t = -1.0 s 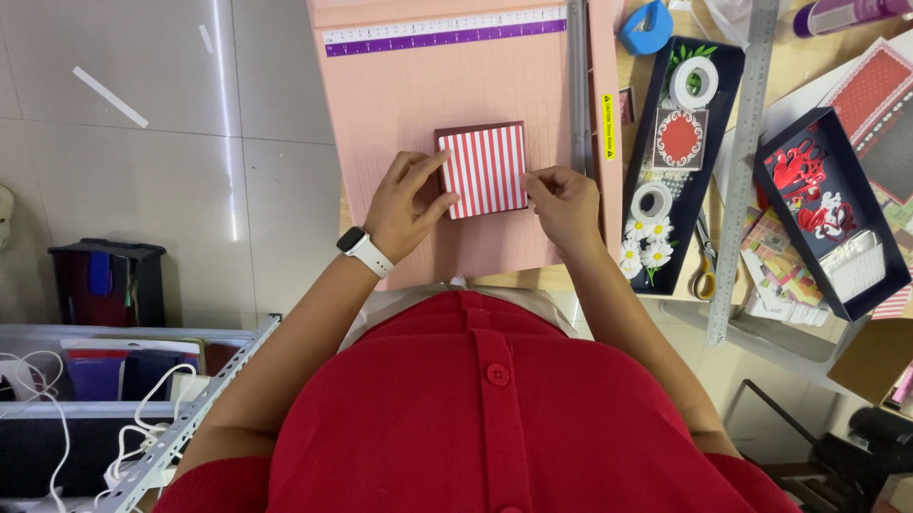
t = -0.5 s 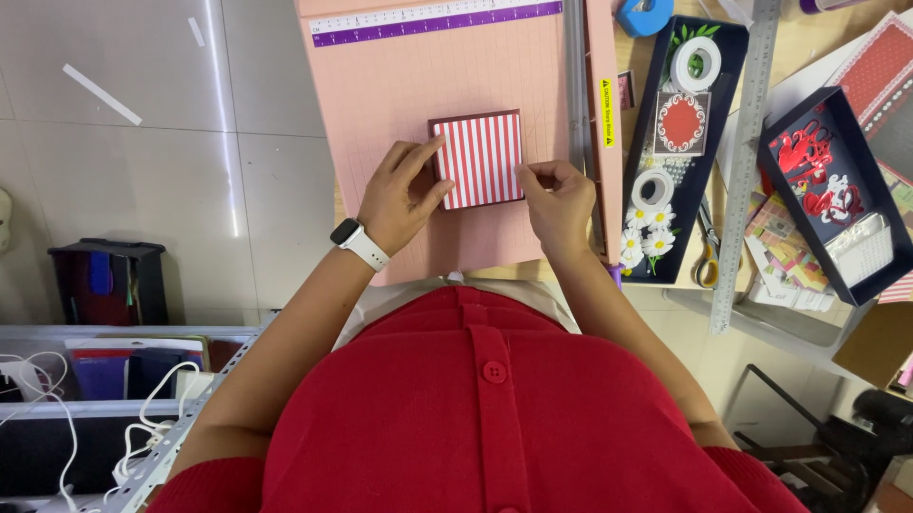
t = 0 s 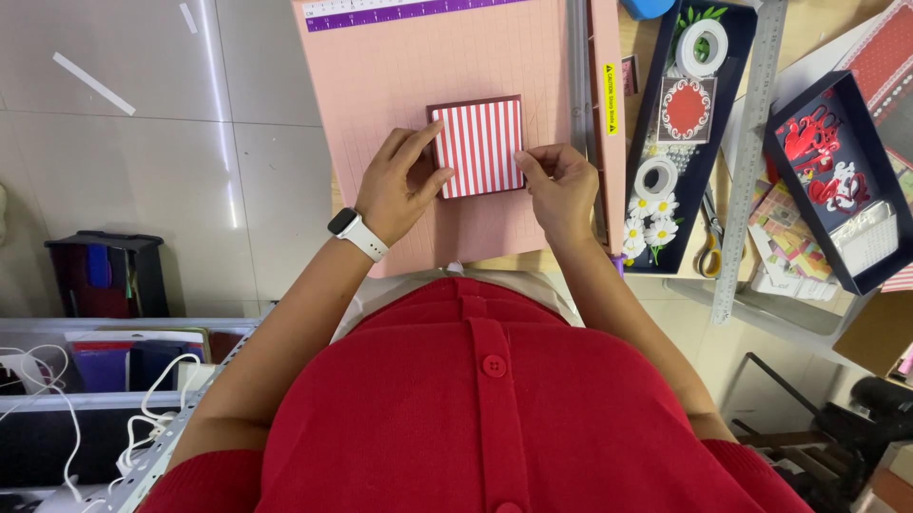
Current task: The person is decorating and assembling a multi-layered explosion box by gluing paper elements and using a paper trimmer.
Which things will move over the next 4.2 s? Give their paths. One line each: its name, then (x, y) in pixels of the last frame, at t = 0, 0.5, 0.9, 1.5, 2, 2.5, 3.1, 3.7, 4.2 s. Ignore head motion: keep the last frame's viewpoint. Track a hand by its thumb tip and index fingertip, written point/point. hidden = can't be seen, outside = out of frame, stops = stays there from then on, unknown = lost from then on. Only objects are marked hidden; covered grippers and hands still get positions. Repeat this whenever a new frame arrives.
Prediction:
red and white striped paper square: (478, 148) (478, 149) (477, 148) (478, 147) (481, 147) (478, 168) (481, 139) (482, 144) (478, 147)
left hand: (450, 169)/(442, 122) (460, 201)/(431, 104) (458, 198)/(430, 101) (461, 198)/(434, 99) (463, 199)/(433, 100) (487, 185)/(462, 91) (450, 161)/(435, 153) (443, 162)/(426, 155) (442, 162)/(427, 154)
right hand: (517, 156)/(528, 155) (519, 154)/(529, 153) (519, 153)/(527, 154) (493, 175)/(533, 113) (495, 163)/(529, 95) (503, 167)/(500, 144) (520, 171)/(532, 150) (527, 173)/(544, 154) (523, 175)/(544, 154)

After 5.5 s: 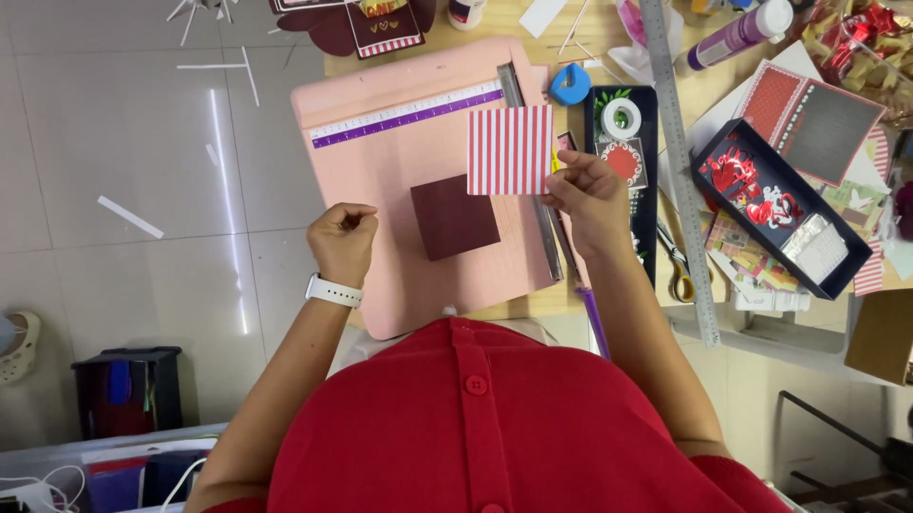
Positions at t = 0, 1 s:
red and white striped paper square: (509, 150) (535, 163)
maroon square box lid: (455, 217) (445, 192)
left hand: (370, 221)/(376, 206) (443, 240)/(441, 158)
right hand: (549, 179)/(558, 154) (569, 194)/(574, 176)

